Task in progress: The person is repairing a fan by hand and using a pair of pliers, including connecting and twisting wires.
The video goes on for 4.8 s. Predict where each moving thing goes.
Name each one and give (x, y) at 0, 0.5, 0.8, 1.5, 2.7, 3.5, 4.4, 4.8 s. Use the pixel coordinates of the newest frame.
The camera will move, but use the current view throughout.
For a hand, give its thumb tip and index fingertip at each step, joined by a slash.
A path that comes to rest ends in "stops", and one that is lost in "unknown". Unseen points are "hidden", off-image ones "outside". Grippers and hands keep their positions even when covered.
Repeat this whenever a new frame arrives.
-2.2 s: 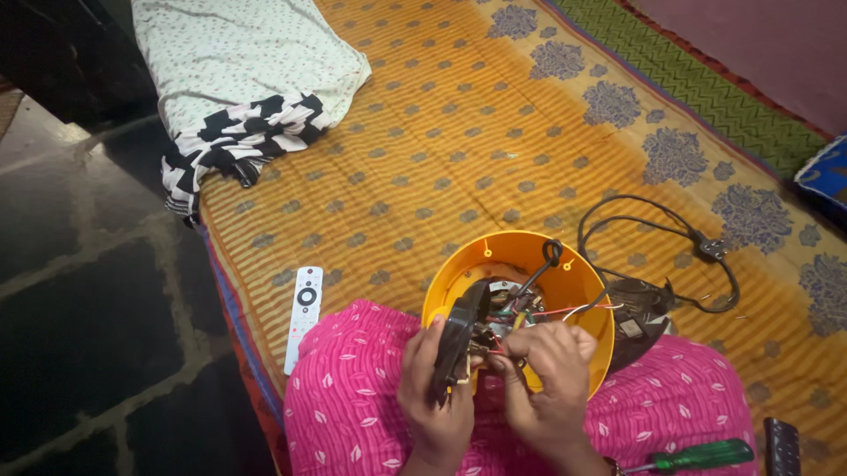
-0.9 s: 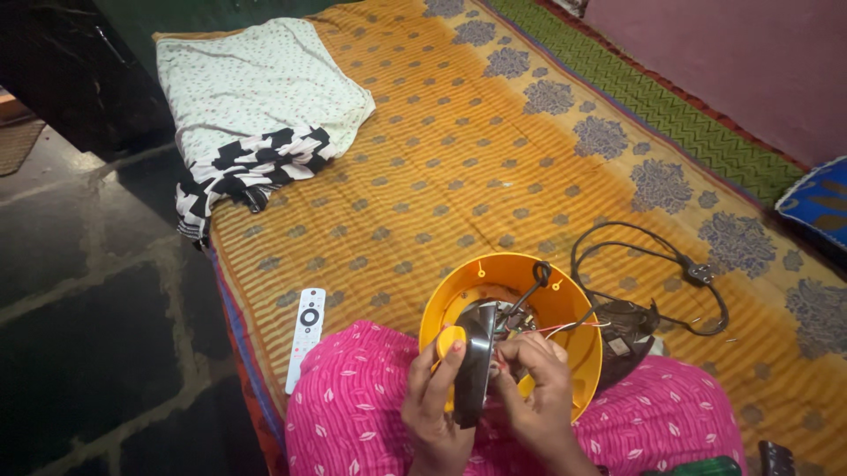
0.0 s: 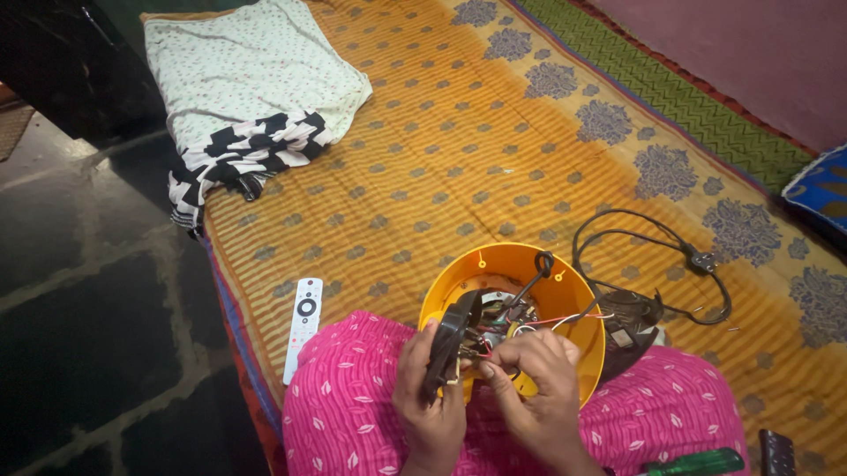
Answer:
left hand: (455, 360)/(431, 324) (456, 360)/(437, 329) (456, 362)/(437, 329) (453, 360)/(433, 322) (473, 357)/(438, 322) (469, 357)/(438, 321) (480, 364)/(445, 326) (477, 365)/(445, 326)
right hand: (483, 365)/(492, 362) (489, 361)/(499, 362) (485, 363)/(498, 362) (484, 367)/(499, 353) (500, 368)/(490, 353) (492, 364)/(502, 359) (496, 358)/(528, 347) (498, 362)/(525, 335)

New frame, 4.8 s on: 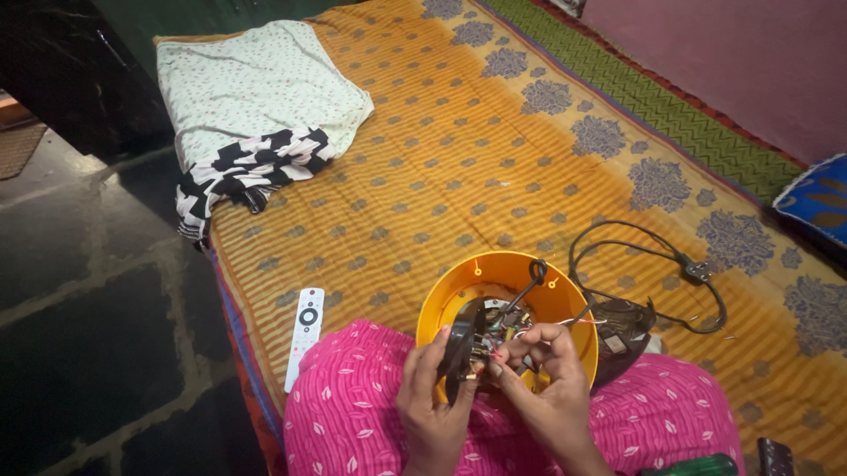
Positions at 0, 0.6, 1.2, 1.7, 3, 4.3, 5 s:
right hand: (497, 366)/(523, 339) (498, 368)/(524, 339) (497, 364)/(525, 341) (495, 364)/(524, 342) (503, 373)/(489, 360) (489, 366)/(488, 356) (496, 366)/(485, 347)

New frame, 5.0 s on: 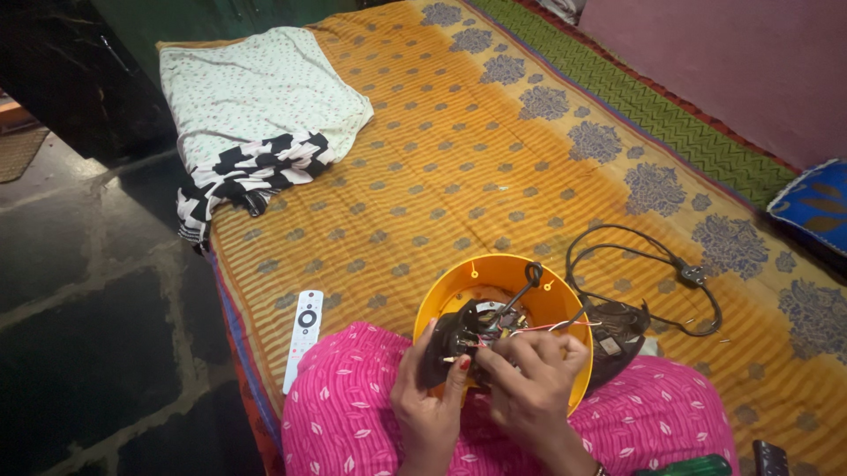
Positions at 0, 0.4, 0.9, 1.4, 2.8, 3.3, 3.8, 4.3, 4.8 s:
right hand: (494, 366)/(482, 347) (489, 365)/(479, 346) (489, 362)/(497, 361) (487, 359)/(493, 357) (491, 398)/(493, 381) (506, 380)/(509, 367) (489, 366)/(500, 356) (492, 372)/(501, 357) (542, 403)/(550, 395)

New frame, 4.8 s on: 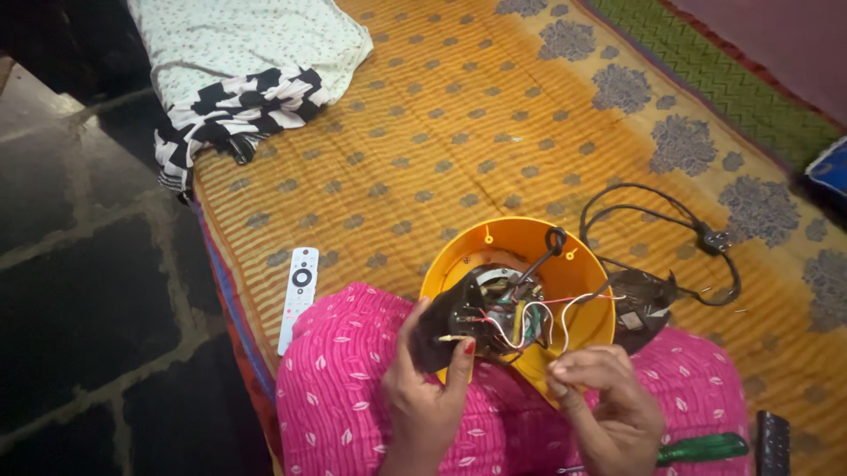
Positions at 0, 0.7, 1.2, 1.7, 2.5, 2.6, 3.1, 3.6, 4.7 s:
black switch panel with yellow knob: (447, 324) (455, 365) (460, 358) (460, 350) (469, 341) (469, 340) (474, 342) (469, 352) (470, 345)
green-handled screwdriver: (686, 450) (686, 450) (686, 450) (686, 450) (686, 450) (686, 450) (686, 450) (689, 457) outside
left hand: (467, 344)/(424, 305) (454, 430)/(417, 386) (537, 393)/(544, 376) (532, 385)/(539, 379) (529, 376)/(537, 374) (531, 375)/(537, 373) stops
right hand: (551, 381)/(561, 375) (566, 385)/(573, 374) (565, 390)/(574, 386) (565, 394)/(590, 386) (618, 473)/(610, 448) outside/(611, 462) (600, 456)/(606, 453) (588, 465)/(589, 459) (565, 445)/(556, 432)

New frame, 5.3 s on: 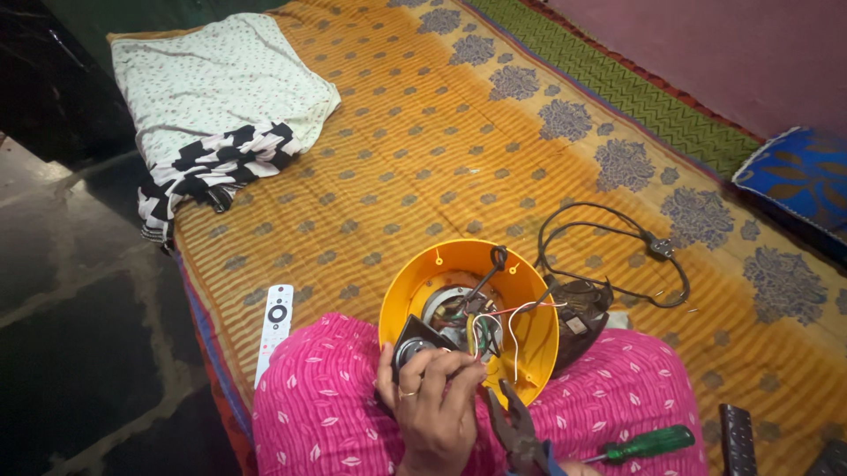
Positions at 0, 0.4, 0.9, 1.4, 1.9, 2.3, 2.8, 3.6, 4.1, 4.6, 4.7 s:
blue-handled pliers: (519, 435) (515, 429) (515, 428) (569, 447) (558, 416) (540, 405) (542, 406) (556, 414) stops
right hand: (503, 439)/(495, 425) (492, 437)/(484, 420) (486, 433)/(480, 414) (514, 449)/(508, 423) outside/(547, 443) (565, 448)/(552, 418) (564, 471)/(565, 428) (571, 438)/(556, 411) (569, 435)/(560, 414) (568, 434)/(561, 429) (576, 434)/(566, 422)

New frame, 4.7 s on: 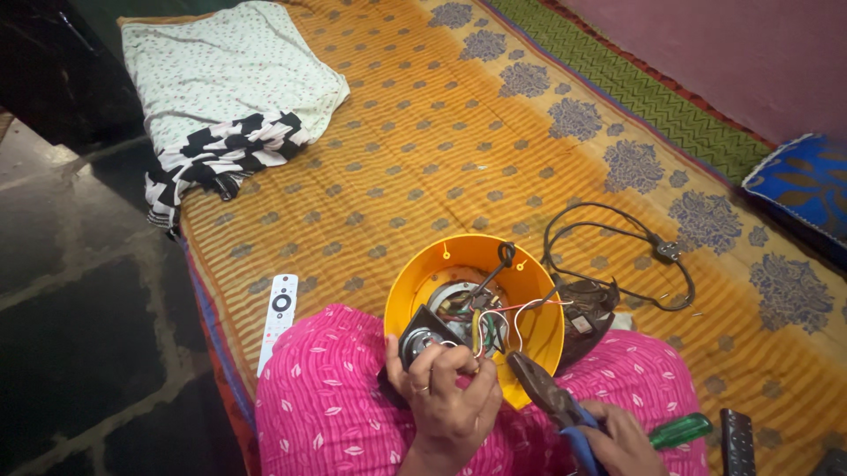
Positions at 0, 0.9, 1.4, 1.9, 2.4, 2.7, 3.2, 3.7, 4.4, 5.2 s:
blue-handled pliers: (557, 406) (553, 407) (547, 408) (555, 407) (623, 395) (610, 396) (555, 408) (558, 406) (566, 400) (550, 411)
right hand: (579, 430)/(570, 418) (572, 444)/(562, 413) (568, 451)/(557, 426) (578, 432)/(561, 420) (617, 425)/(604, 418) (626, 410)/(615, 404) (576, 438)/(561, 421) (585, 434)/(569, 424) (587, 459)/(580, 430) (571, 467)/(555, 445)

